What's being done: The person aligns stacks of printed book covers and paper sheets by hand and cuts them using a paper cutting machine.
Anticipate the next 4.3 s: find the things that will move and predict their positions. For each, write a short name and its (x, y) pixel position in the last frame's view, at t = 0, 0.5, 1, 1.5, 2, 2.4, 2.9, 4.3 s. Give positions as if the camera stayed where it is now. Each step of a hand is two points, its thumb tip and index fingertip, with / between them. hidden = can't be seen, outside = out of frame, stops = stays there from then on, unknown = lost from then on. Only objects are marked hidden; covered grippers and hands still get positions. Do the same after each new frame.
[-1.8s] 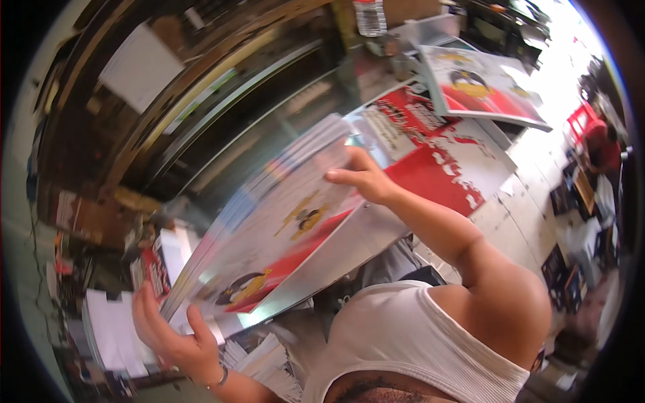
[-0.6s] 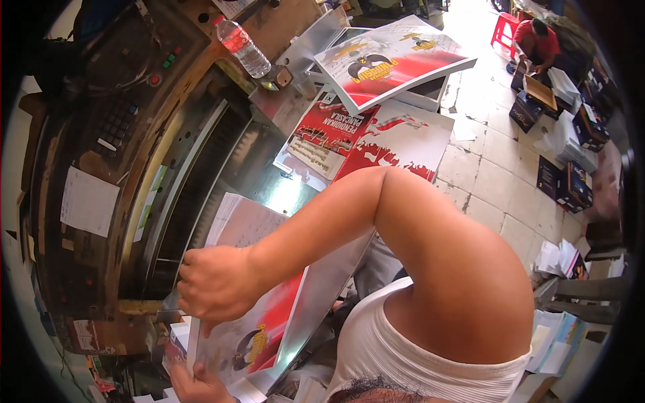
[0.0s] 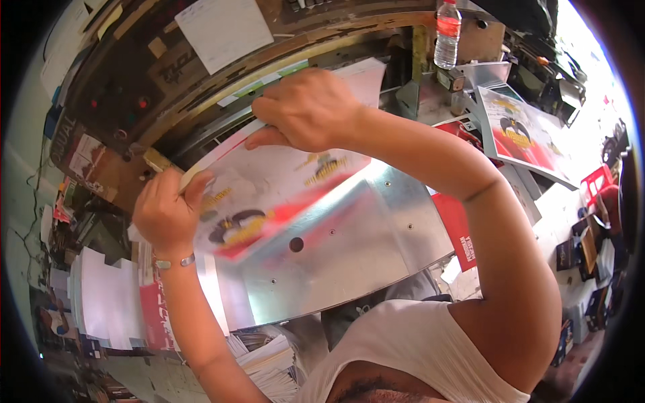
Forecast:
stack of red-and-white eagle book covers: (277, 176) (326, 236) (327, 240) (328, 233) (344, 222) (350, 232) (323, 263) (320, 178)
left hand: (213, 174)/(181, 193) (338, 303)/(306, 315) (334, 297)/(305, 312) (336, 295)/(307, 308) (318, 294)/(286, 302) (316, 300)/(290, 302) (262, 298)/(268, 284) (247, 256)/(235, 240)
right hand: (260, 147)/(285, 121) (366, 286)/(373, 265) (362, 281)/(374, 264) (367, 279)/(375, 260) (393, 270)/(399, 225) (319, 300)/(317, 290) (320, 284)/(312, 252) (390, 193)/(391, 163)

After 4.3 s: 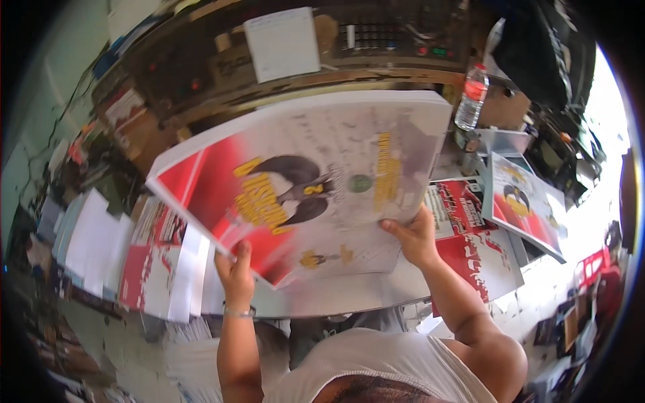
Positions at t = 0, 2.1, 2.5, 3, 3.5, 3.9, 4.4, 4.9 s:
stack of red-and-white eagle book covers: (322, 196) (313, 219) (313, 225) (312, 224) (309, 222) (303, 213) (308, 211) (295, 214)
left hand: (242, 244)/(236, 229) (247, 261)/(242, 251) (240, 263)/(240, 261) (232, 263)/(223, 251) (226, 272)/(235, 283) (231, 267)/(227, 257) (240, 259)/(248, 256) (244, 254)/(249, 254)
right hand: (379, 225)/(386, 199) (375, 245)/(380, 227) (369, 246)/(374, 228) (363, 244)/(374, 219) (371, 245)/(385, 220) (375, 238)/(391, 212) (378, 239)/(387, 217) (411, 131)/(380, 43)

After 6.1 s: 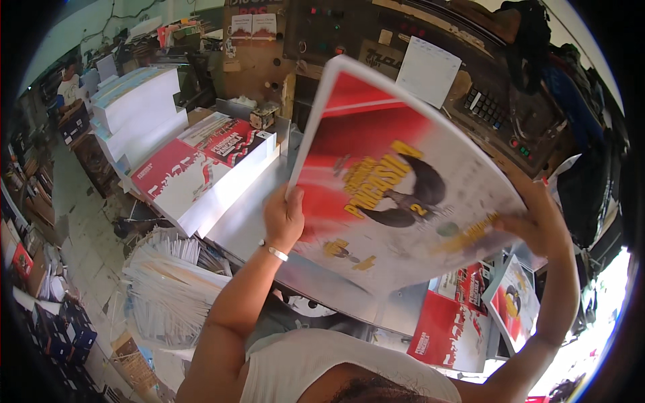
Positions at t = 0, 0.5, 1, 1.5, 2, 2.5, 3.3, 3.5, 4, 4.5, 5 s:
stack of red-and-white eagle book covers: (388, 207) (367, 250) (366, 246) (357, 170) (349, 164) (348, 162) (352, 163) (352, 164) (349, 162) (352, 162) (358, 165)
left hand: (300, 184)/(298, 197) (399, 195)/(367, 188) (397, 213)/(390, 200) (354, 162)/(328, 148) (315, 156)/(302, 172) (313, 165)/(299, 167) (313, 172)/(294, 171) (314, 172)/(296, 169) (317, 170)/(303, 166) (328, 174)/(324, 176) (311, 172)/(323, 172)
right hand: (499, 227)/(500, 186) (427, 317)/(434, 301) (409, 300)/(407, 297) (409, 210)/(407, 212) (402, 193)/(397, 197) (408, 189)/(393, 191) (400, 199)/(395, 200) (400, 199)/(395, 202) (396, 197)/(392, 199) (397, 195)/(393, 197) (384, 217)/(392, 210)

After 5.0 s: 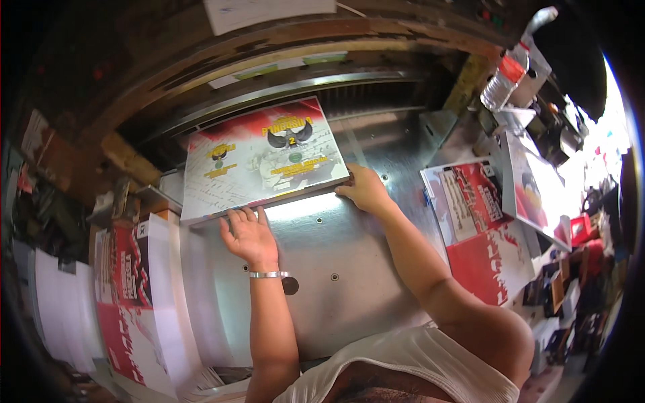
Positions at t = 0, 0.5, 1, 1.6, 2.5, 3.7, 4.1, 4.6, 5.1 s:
stack of red-and-white eagle book covers: (260, 158) (260, 156) (268, 151) (274, 153) (267, 154) (254, 156) (257, 156) (262, 163) (258, 157)
left hand: (217, 222)/(230, 199) (214, 220)/(232, 199) (210, 231)/(232, 203) (216, 224)/(230, 207) (205, 228)/(227, 204) (228, 213)/(245, 204) (229, 216)/(244, 195) (213, 206)/(238, 191) (224, 202)/(232, 191)
right hand: (336, 191)/(339, 173) (334, 187)/(343, 177) (336, 194)/(344, 173) (333, 192)/(339, 179) (329, 190)/(335, 179) (337, 179)/(344, 169) (338, 188)/(348, 168) (380, 225)/(385, 192) (507, 230)/(516, 212)

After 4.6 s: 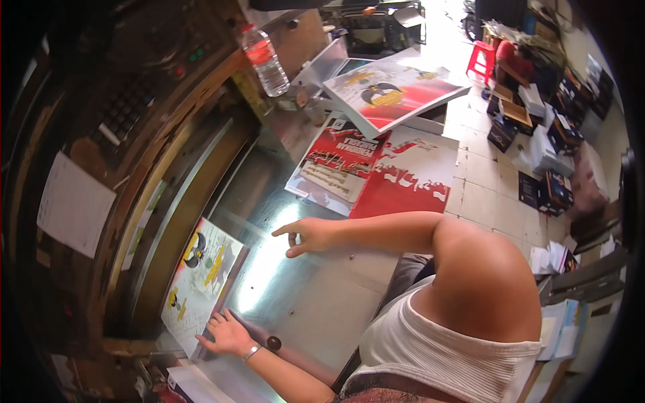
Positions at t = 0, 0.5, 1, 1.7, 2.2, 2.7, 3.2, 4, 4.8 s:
stack of red-and-white eagle book covers: (395, 89) (395, 89) (395, 89) (399, 87) (403, 77) (420, 111) (403, 136) (358, 236) (316, 340)
left hand: (195, 335)/(202, 313) (199, 328)/(202, 315) (238, 300)/(208, 301) (244, 299)/(217, 297) (240, 303)/(216, 301) (357, 181)/(353, 180) (388, 163)/(389, 160) (335, 341)/(310, 321) outside
right hand: (288, 255)/(276, 229) (383, 153)/(378, 131) (383, 138)/(374, 120) (383, 128)/(374, 115) (379, 86)/(380, 76) (428, 164)/(424, 152) (453, 94)/(463, 95) (447, 135)/(433, 118) (360, 266)/(342, 255)

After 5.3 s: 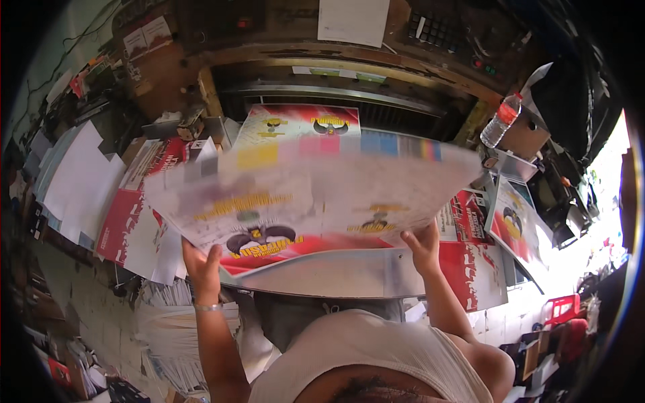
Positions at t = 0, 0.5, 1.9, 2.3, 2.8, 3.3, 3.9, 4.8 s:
stack of red-and-white eagle book covers: (312, 207) (324, 219) (336, 200) (332, 205) (326, 204) (327, 202) (321, 203) (314, 203)
left hand: (216, 241)/(200, 221) (194, 213)/(191, 181) (176, 229)/(177, 209) (183, 227)/(183, 206) (176, 201)/(173, 172) (183, 187)/(182, 163) (177, 172)/(193, 178) (186, 161)/(195, 165)
right hand: (404, 230)/(415, 211) (437, 202)/(435, 179) (431, 196)/(435, 183) (435, 182)/(436, 173) (432, 168)/(434, 160) (436, 170)/(437, 161) (438, 168)/(439, 159) (440, 161)/(448, 143)

